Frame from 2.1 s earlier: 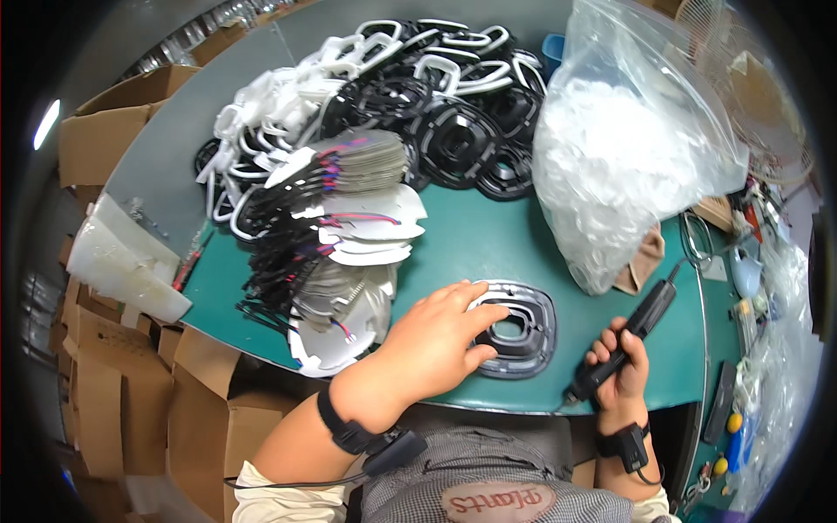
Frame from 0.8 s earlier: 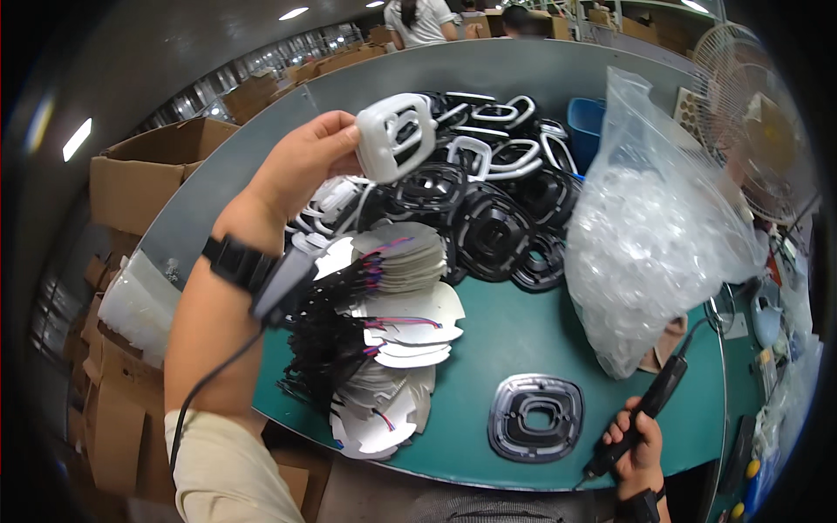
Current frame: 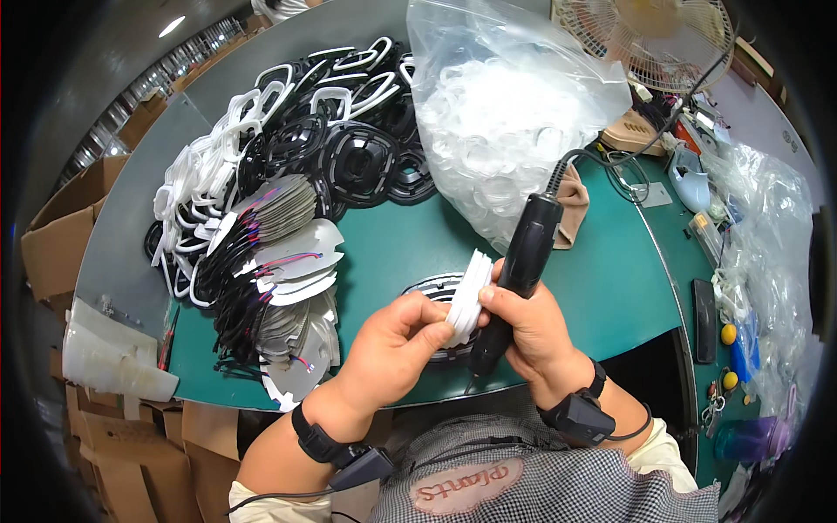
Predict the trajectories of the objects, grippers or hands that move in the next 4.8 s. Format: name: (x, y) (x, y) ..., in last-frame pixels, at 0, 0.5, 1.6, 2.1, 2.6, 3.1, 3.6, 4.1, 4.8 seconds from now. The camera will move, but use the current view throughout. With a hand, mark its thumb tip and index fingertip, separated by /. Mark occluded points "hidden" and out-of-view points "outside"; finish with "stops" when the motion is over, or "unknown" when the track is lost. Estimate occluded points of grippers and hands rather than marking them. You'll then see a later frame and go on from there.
black electric screwdriver: (519, 281) (449, 209) (545, 332) (547, 345) (543, 348) (519, 331) (540, 310) (539, 313) (640, 291)
white square plastic frame: (464, 299) (320, 228) (458, 332) (471, 366) (451, 365) (455, 350) (437, 315) (453, 315) (448, 318)
white square plastic frame: (473, 301) (411, 225) stops
left hand: (453, 329)/(455, 330) (294, 254)/(304, 249) (401, 309)/(411, 297) (429, 364)/(428, 323) (418, 347)/(421, 337) (442, 373)/(413, 324) (430, 355)/(420, 345) (442, 344)/(440, 301) (429, 354)/(427, 297)
right hand: (482, 289)/(487, 279) (418, 218)/(422, 203) (550, 320)/(502, 305) (549, 350)/(513, 338) (540, 372)/(504, 337) (500, 354)/(494, 329) (528, 314)/(519, 297) (527, 314)/(519, 297) (636, 306)/(626, 268)

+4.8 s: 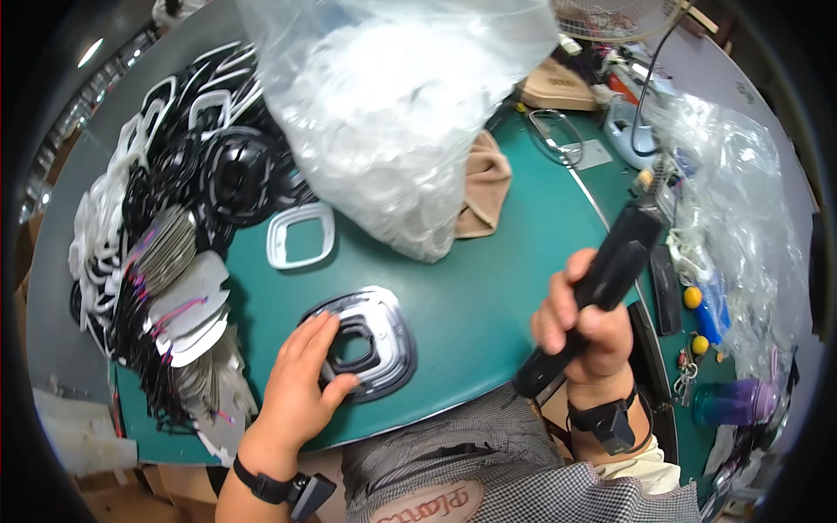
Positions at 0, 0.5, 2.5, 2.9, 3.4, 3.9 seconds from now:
black electric screwdriver: (595, 294) (595, 263) (569, 265) (580, 270) (592, 277) (608, 257)
white screw feeder machine: hidden (522, 80) (511, 94) (506, 104) (542, 159) (556, 174)
left hand: (351, 384)/(334, 322) (396, 352)/(389, 280) (493, 82)/(443, 96) (472, 77)/(462, 82) (493, 156)/(466, 153) (503, 162)/(493, 167)
right hand: (591, 317)/(573, 264) (601, 241)/(591, 231) (558, 256)/(550, 246) unknown

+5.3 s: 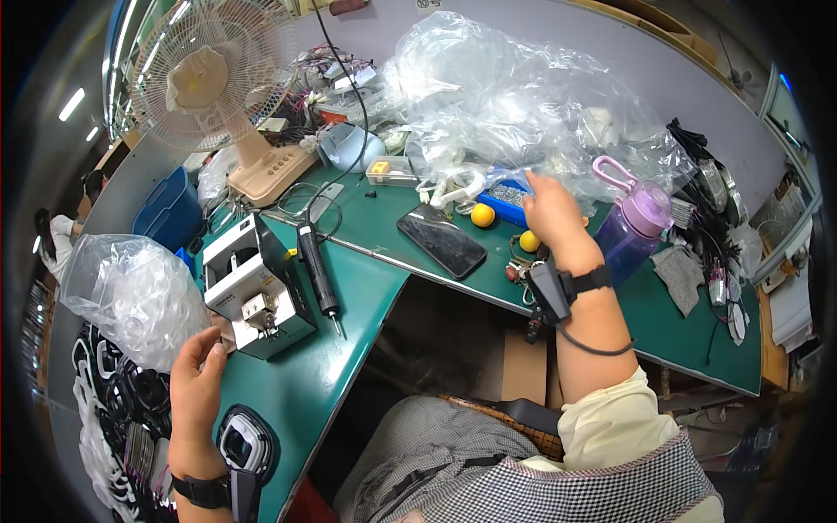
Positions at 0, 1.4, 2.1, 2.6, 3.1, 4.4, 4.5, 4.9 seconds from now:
small blue screw bin: (517, 200) (420, 277) (328, 411) (326, 419) (307, 421) (182, 303) (187, 294) (206, 285)
left hand: (218, 349)/(218, 334) (308, 379)/(307, 356) (301, 416)/(297, 387) (300, 424)/(296, 397) (278, 426)/(281, 407) (195, 295)/(220, 289) (190, 283)/(217, 282) (193, 265)/(228, 271)
right hand: (526, 200)/(527, 174) (455, 301)/(451, 289) (377, 438)/(372, 415) (375, 448)/(369, 430) (350, 424)/(344, 323) (223, 232)/(227, 247) (233, 230)/(228, 251) (251, 224)/(245, 245)

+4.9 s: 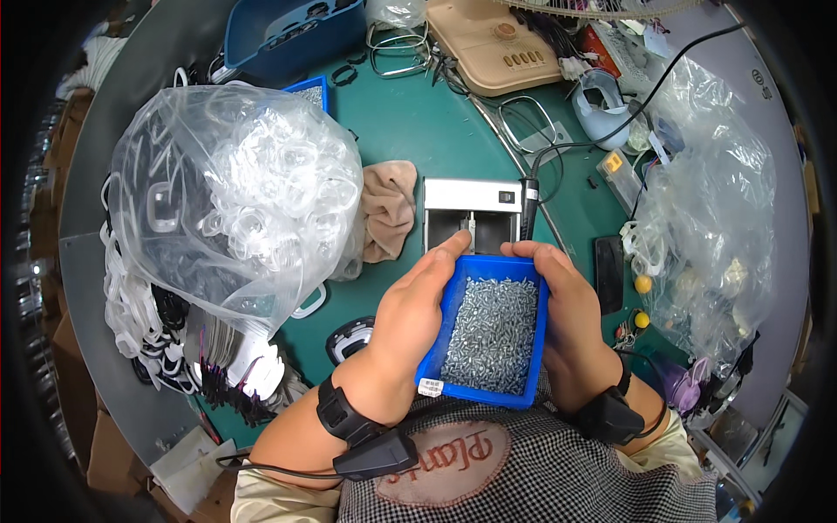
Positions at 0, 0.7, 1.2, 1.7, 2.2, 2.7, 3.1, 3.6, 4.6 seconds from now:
small blue screw bin: (487, 331) (481, 322) (481, 321) (484, 314) (487, 309) (492, 303) (493, 306) (486, 309) (491, 319)
left hand: (444, 251)/(464, 242) (443, 235)/(468, 235) (448, 226)/(472, 236) (451, 232)/(467, 228) (437, 211)/(460, 229) (433, 205)/(457, 224) (438, 210)/(464, 227) (430, 220)/(459, 235) (433, 230)/(449, 232)
right hand: (541, 249)/(513, 249) (536, 245)/(509, 249) (538, 228)/(508, 246) (536, 222)/(506, 247) (536, 220)/(505, 248) (535, 214)/(502, 240) (536, 219)/(501, 244) (531, 227)/(497, 249) (535, 226)/(498, 251)

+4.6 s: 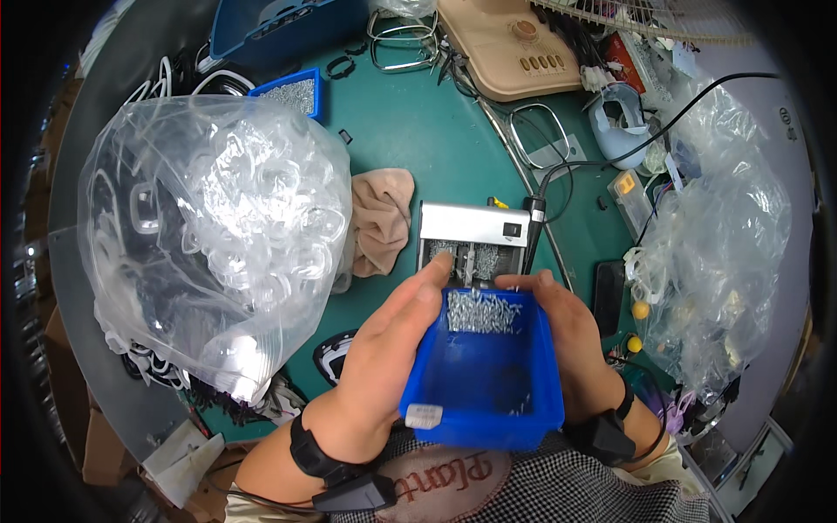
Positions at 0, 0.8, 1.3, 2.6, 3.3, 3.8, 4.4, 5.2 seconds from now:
white screw feeder machine: (472, 250) (472, 250) (472, 250) (472, 250) (472, 250) (472, 274) (469, 271) (471, 266)
small blue screw bin: (484, 366) (482, 371) (477, 370) (503, 362) (609, 223) stops
left hand: (429, 283)/(447, 268) (443, 300)/(452, 284) (440, 304)/(448, 287) (460, 331)/(465, 282) (401, 340)/(420, 304) (376, 357)/(398, 330) (364, 356)/(388, 332) (353, 358)/(377, 336)
right hand: (541, 268)/(497, 287) (534, 284)/(497, 301) (533, 284)/(496, 301) (564, 321)/(544, 293) (628, 253)/(655, 249) (522, 216)/(511, 192) (518, 224)/(518, 194) (524, 221)/(516, 193)

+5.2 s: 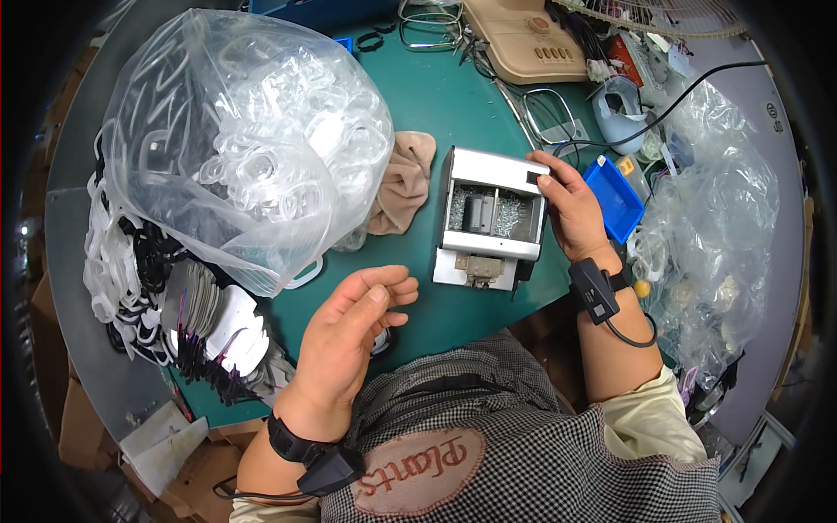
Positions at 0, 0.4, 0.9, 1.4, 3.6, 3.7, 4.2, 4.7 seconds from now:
black electric screwdriver: (526, 268) (526, 268) (526, 268) (525, 268) (455, 500) (453, 500) (432, 466) (431, 425)
left hand: (380, 286)/(401, 273) (365, 299)/(387, 282) (331, 312)/(348, 295) (306, 326)/(321, 308) (460, 455)/(453, 455) (460, 456)/(452, 456) (453, 430)/(449, 428) (452, 408)/(448, 378)
right hand: (541, 177)/(531, 156) (543, 177)/(539, 155) (567, 201)/(561, 188) (527, 227)/(557, 194) (449, 452)/(454, 436) (446, 450)/(452, 434) (434, 416)/(439, 391) (446, 387)/(451, 355)

